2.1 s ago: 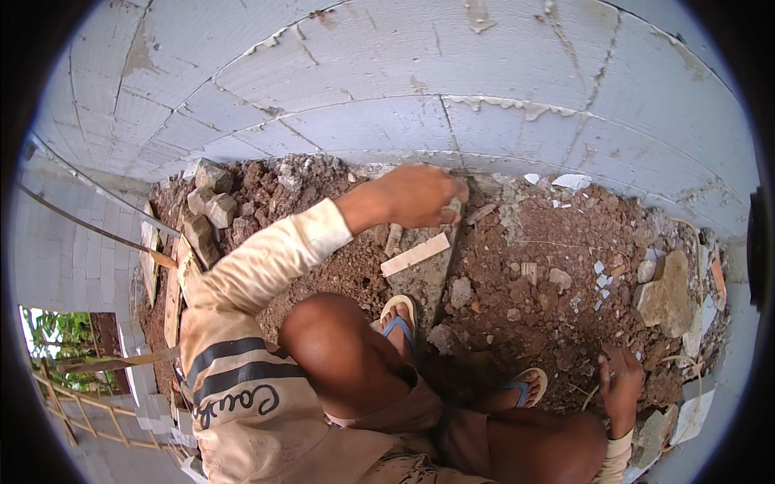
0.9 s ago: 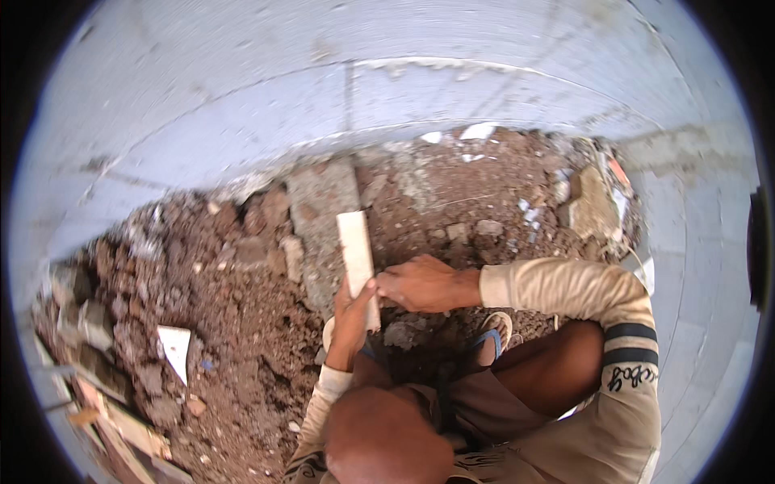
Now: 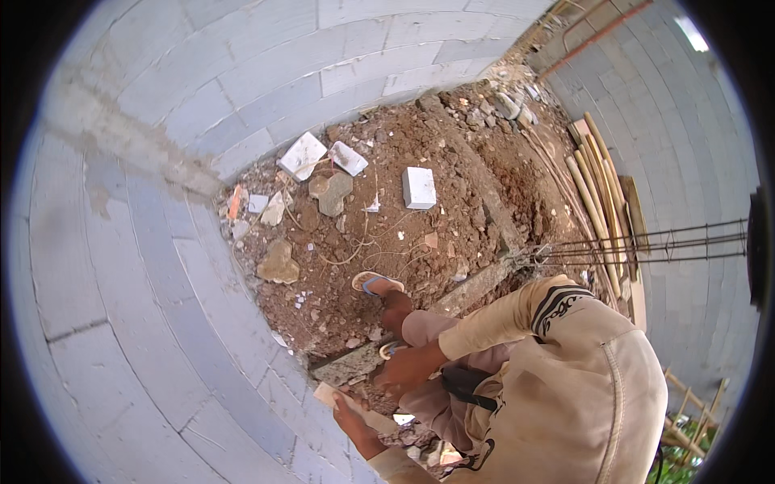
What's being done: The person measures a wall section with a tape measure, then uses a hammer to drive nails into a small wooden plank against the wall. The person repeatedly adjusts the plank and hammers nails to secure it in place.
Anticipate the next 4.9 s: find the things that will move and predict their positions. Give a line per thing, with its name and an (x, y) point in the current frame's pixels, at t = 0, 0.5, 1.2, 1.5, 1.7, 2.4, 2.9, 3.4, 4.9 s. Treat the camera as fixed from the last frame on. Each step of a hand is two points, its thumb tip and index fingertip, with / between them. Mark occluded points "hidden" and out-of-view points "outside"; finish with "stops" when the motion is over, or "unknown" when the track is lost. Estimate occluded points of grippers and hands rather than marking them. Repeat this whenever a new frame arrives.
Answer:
small wooden plank: (355, 410) (357, 397) (507, 322) (567, 280) (566, 274) (550, 257) (550, 268) (551, 253) (635, 324)
left hand: (335, 394)/(347, 392) (359, 369)/(357, 375) (500, 308)/(489, 312) (556, 275)/(546, 278) (556, 270)/(545, 273) (537, 253)/(531, 256) (538, 262)/(533, 264) (540, 250)/(533, 251) (622, 331)/(617, 327)
right hand: (396, 387)/(389, 382) (488, 388)/(487, 388) (523, 357)/(517, 355) (540, 322)/(535, 322) (544, 318)/(538, 318) (548, 312)/(543, 312) (538, 320)/(536, 321) (551, 335)/(548, 328) (624, 333)/(619, 324)

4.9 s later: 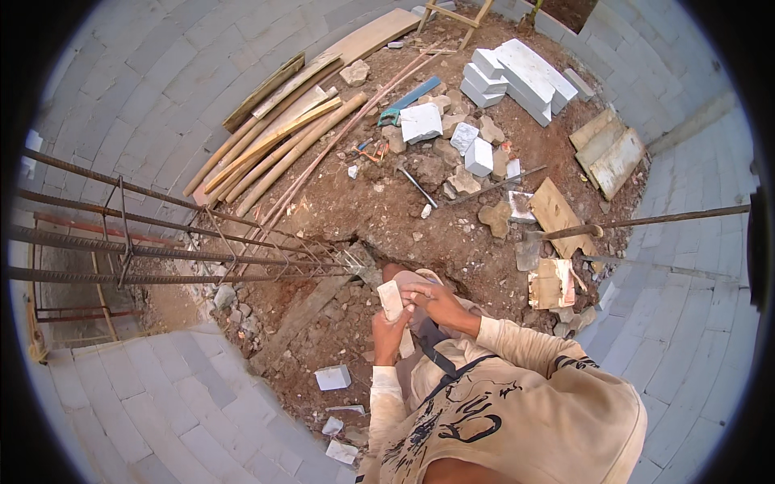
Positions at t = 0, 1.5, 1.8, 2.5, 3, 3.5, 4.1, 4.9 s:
small wooden plank: (396, 317) (445, 303) (457, 341) (499, 384) (512, 395) (489, 387) (492, 392) (510, 411)
metal claw hammer: (417, 185) (422, 185) (417, 178) (400, 246) (404, 409) (421, 425) (441, 426) (441, 426)
left hand: (409, 307)/(406, 307) (445, 295)/(451, 299) (451, 333)/(458, 334) (490, 385)/(494, 381) (505, 397)/(511, 392) (485, 388)/(489, 385) (489, 391)/(495, 392) (505, 408)/(509, 410)
right hand: (412, 297)/(402, 291) (414, 182)/(415, 177) (407, 183)/(408, 177) (397, 266)/(396, 262) (415, 415)/(414, 415) (426, 424)/(429, 425) (450, 420)/(447, 422) (501, 421)/(500, 415)

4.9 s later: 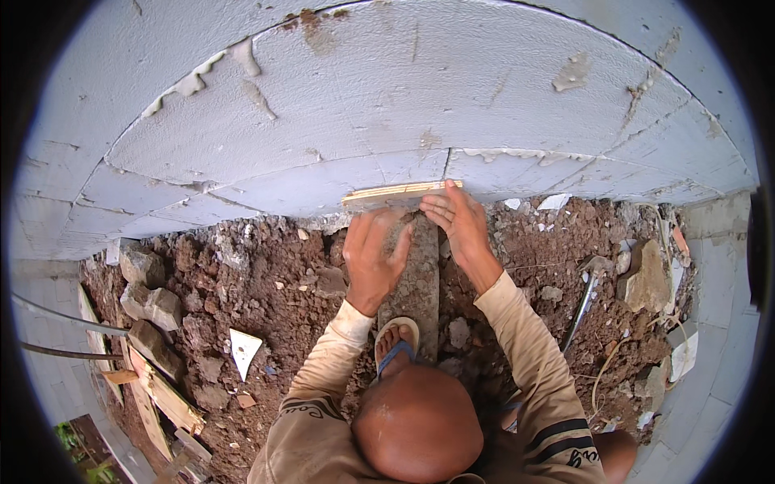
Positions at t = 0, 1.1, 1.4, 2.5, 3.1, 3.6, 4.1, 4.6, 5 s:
metal claw hammer: (584, 305) (584, 305) (584, 305) (584, 305) (584, 305) (584, 305) (584, 305) (580, 313) (622, 282)
left hand: (407, 225)/(398, 209) (390, 189)/(400, 194) (389, 186)/(397, 194) (405, 189)/(418, 195) (405, 191)/(419, 203) (390, 200)/(400, 197) (388, 198)/(396, 196) (398, 196)/(405, 197) (400, 196)/(409, 197)
right hand: (451, 181)/(437, 190) (583, 281)/(588, 280) (582, 285)/(587, 285) (427, 304)/(424, 298) (416, 215)/(414, 209) (404, 210)/(401, 207) (563, 275)/(571, 281) (589, 283)/(598, 283) (640, 269)/(643, 261)

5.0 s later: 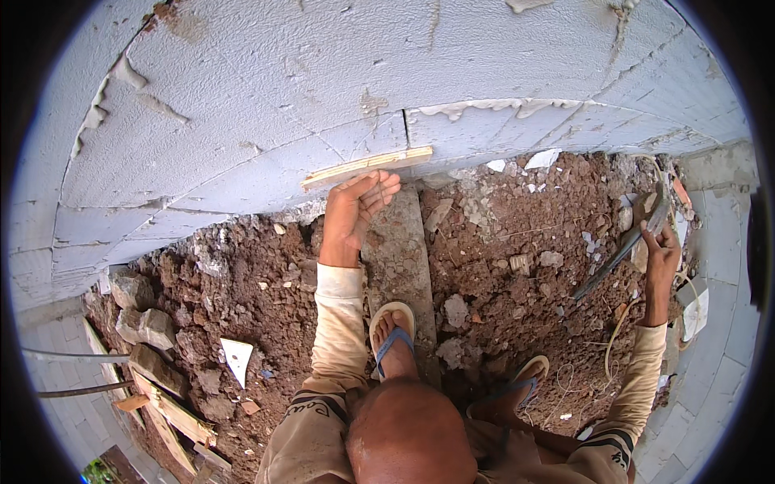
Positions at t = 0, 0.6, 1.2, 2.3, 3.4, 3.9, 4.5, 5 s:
metal claw hammer: (627, 243) (643, 263) (455, 242) (502, 261) (495, 231) (490, 236) (487, 245) (487, 247)
thin metal nail: hidden hidden hidden hidden (374, 189) (375, 190) (381, 194) (349, 191)
left hand: (371, 174)/(382, 173) (379, 172)/(390, 170) (373, 174)/(384, 174) (372, 174)/(383, 177) (368, 176)/(382, 175) (365, 177)/(380, 176) (376, 176)/(385, 176) (344, 185)/(350, 197)
right hand: (645, 228)/(647, 219) (693, 242)/(673, 211) (473, 184)/(452, 196) (457, 294)/(460, 275) (456, 266)/(460, 245) (449, 271)/(458, 251) (450, 277)/(451, 257) (447, 282)/(447, 259)

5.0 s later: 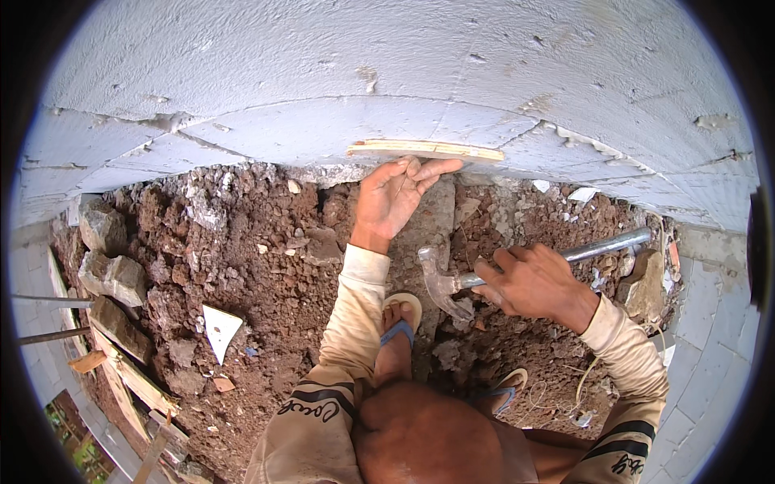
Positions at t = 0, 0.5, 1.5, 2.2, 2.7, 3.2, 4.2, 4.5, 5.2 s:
metal claw hammer: (530, 266) (532, 258) (510, 262) (522, 232) (505, 276) (500, 286) (522, 215) (517, 212) (496, 263)
left hand: (407, 162)/(410, 177) (408, 157)/(415, 168) (415, 154)/(419, 168) (415, 155)/(424, 164) (414, 155)/(424, 162) (414, 151)/(424, 162) (412, 155)/(425, 161) (401, 152)/(429, 163) (367, 145)/(395, 161)
right hand: (484, 291)/(487, 268) (484, 284)/(497, 266) (461, 294)/(484, 269) (449, 275)/(486, 256) (452, 299)/(481, 271) (451, 296)/(479, 271) (460, 264)/(488, 243) (456, 239)/(486, 222) (453, 269)/(475, 241)

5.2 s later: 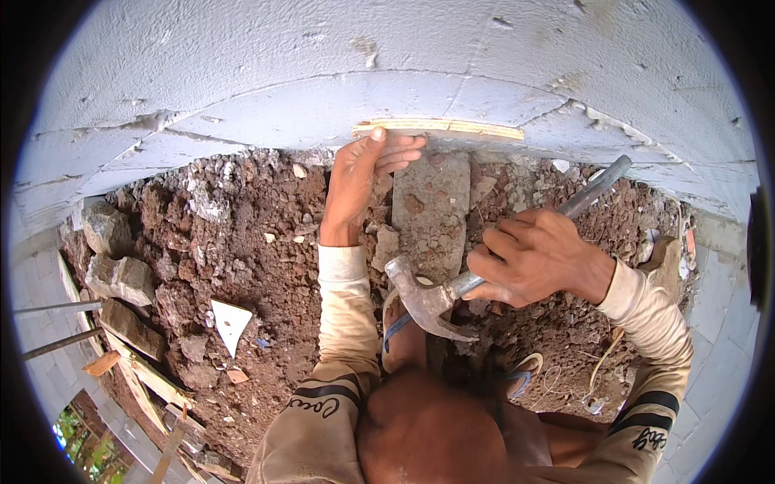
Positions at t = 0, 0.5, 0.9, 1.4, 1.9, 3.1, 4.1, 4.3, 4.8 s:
small wooden plank: (440, 128) (437, 127) (431, 125) (431, 125) (431, 125) (430, 124) (416, 124) (430, 117) (415, 125)
metal claw hammer: (518, 250) (576, 246) (641, 313) (619, 310) stops
left hand: (375, 124)/(406, 139) (360, 130)/(392, 137) (477, 230)/(479, 227) (534, 261)/(539, 254) (483, 193)/(469, 200) (474, 125)/(461, 140) (465, 133)/(454, 152) (438, 111)/(425, 133) (426, 125)/(415, 142)
right hand: (472, 257)/(495, 227) (541, 256)/(555, 234) (622, 296)/(632, 291) (573, 296)/(578, 274) (554, 205)/(550, 203) (475, 144)/(459, 156) (456, 143)/(444, 162) (468, 133)/(452, 149) (443, 140)/(434, 162)

